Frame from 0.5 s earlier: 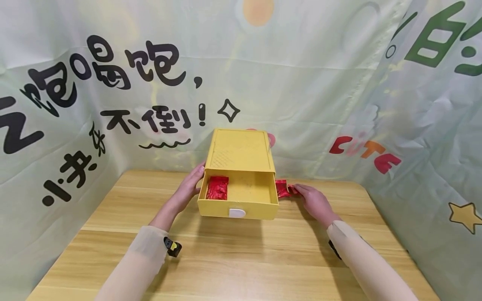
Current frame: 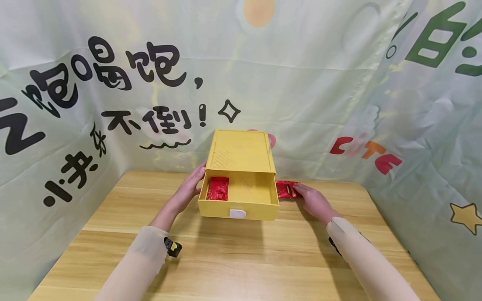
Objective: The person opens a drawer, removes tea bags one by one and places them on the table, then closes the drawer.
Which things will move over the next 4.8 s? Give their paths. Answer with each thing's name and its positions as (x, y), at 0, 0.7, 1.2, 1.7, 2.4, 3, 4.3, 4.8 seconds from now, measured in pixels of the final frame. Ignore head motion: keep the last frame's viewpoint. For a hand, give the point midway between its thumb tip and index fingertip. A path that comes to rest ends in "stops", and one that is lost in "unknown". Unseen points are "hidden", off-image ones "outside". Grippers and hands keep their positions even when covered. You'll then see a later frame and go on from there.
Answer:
right hand: (303, 193) (300, 195) (303, 195) (301, 191) (294, 185) (283, 181) (237, 191) (228, 192)

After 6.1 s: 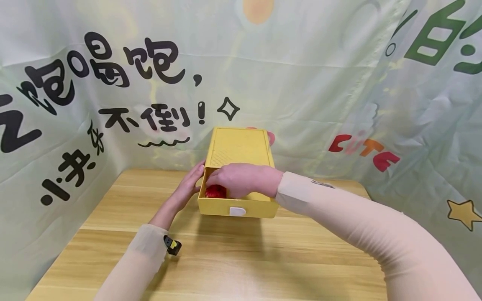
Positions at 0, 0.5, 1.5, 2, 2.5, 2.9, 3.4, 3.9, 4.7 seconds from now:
red foil tea bag: (216, 191) (216, 191) (220, 187) (221, 184) (224, 181) (229, 177) (238, 174) (249, 169) (274, 167)
right hand: (218, 191) (215, 194) (220, 189) (221, 185) (226, 184) (230, 178) (240, 177) (254, 172) (280, 171)

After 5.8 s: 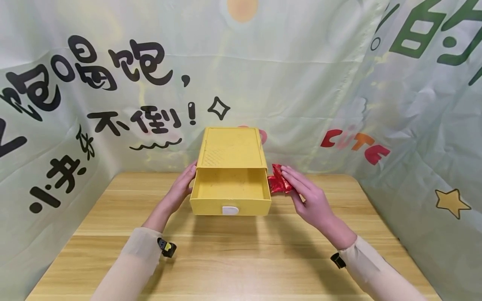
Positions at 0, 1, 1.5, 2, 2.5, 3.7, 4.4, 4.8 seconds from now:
red foil tea bag: (281, 176) (295, 180) (300, 179) (303, 181) stops
right hand: (290, 182) (305, 184) (310, 182) (314, 183) (314, 181) (312, 187) stops

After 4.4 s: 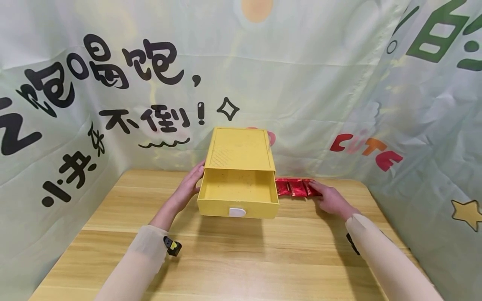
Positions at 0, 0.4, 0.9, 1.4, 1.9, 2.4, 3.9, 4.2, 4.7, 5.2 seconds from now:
right hand: (317, 192) (318, 193) (317, 188) (306, 187) (297, 191) (288, 201) (233, 219) (234, 216) (236, 213) (236, 209)

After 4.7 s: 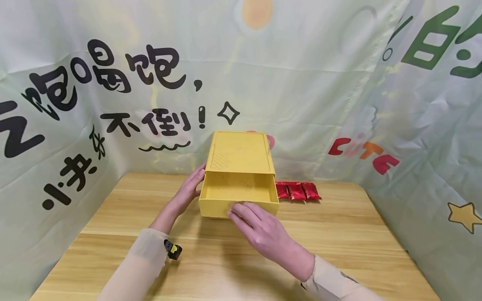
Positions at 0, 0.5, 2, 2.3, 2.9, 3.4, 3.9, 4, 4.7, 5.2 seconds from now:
yellow drawer with white handle: (239, 196) (239, 194) (240, 187) (240, 186) (240, 183) stops
right hand: (237, 215) (237, 211) (236, 199) (237, 195) (237, 189) (238, 186) (240, 192) (241, 193) (242, 205) (240, 205)

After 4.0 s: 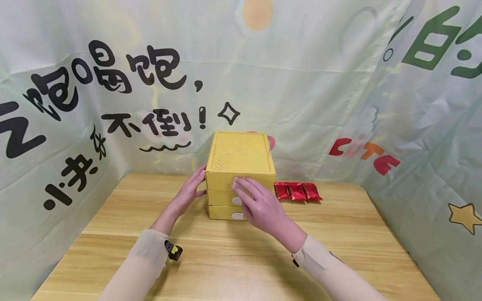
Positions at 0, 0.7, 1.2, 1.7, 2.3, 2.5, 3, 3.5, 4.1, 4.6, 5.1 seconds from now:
yellow drawer with white handle: (238, 200) (238, 200) (238, 200) (239, 199) (239, 199) (239, 200) (238, 202) (238, 204) (238, 208) (238, 211) (238, 216)
right hand: (241, 193) (242, 205) (241, 206) (242, 204) (242, 202) (241, 203) (241, 207) (241, 213) (243, 218) (243, 223) (241, 232)

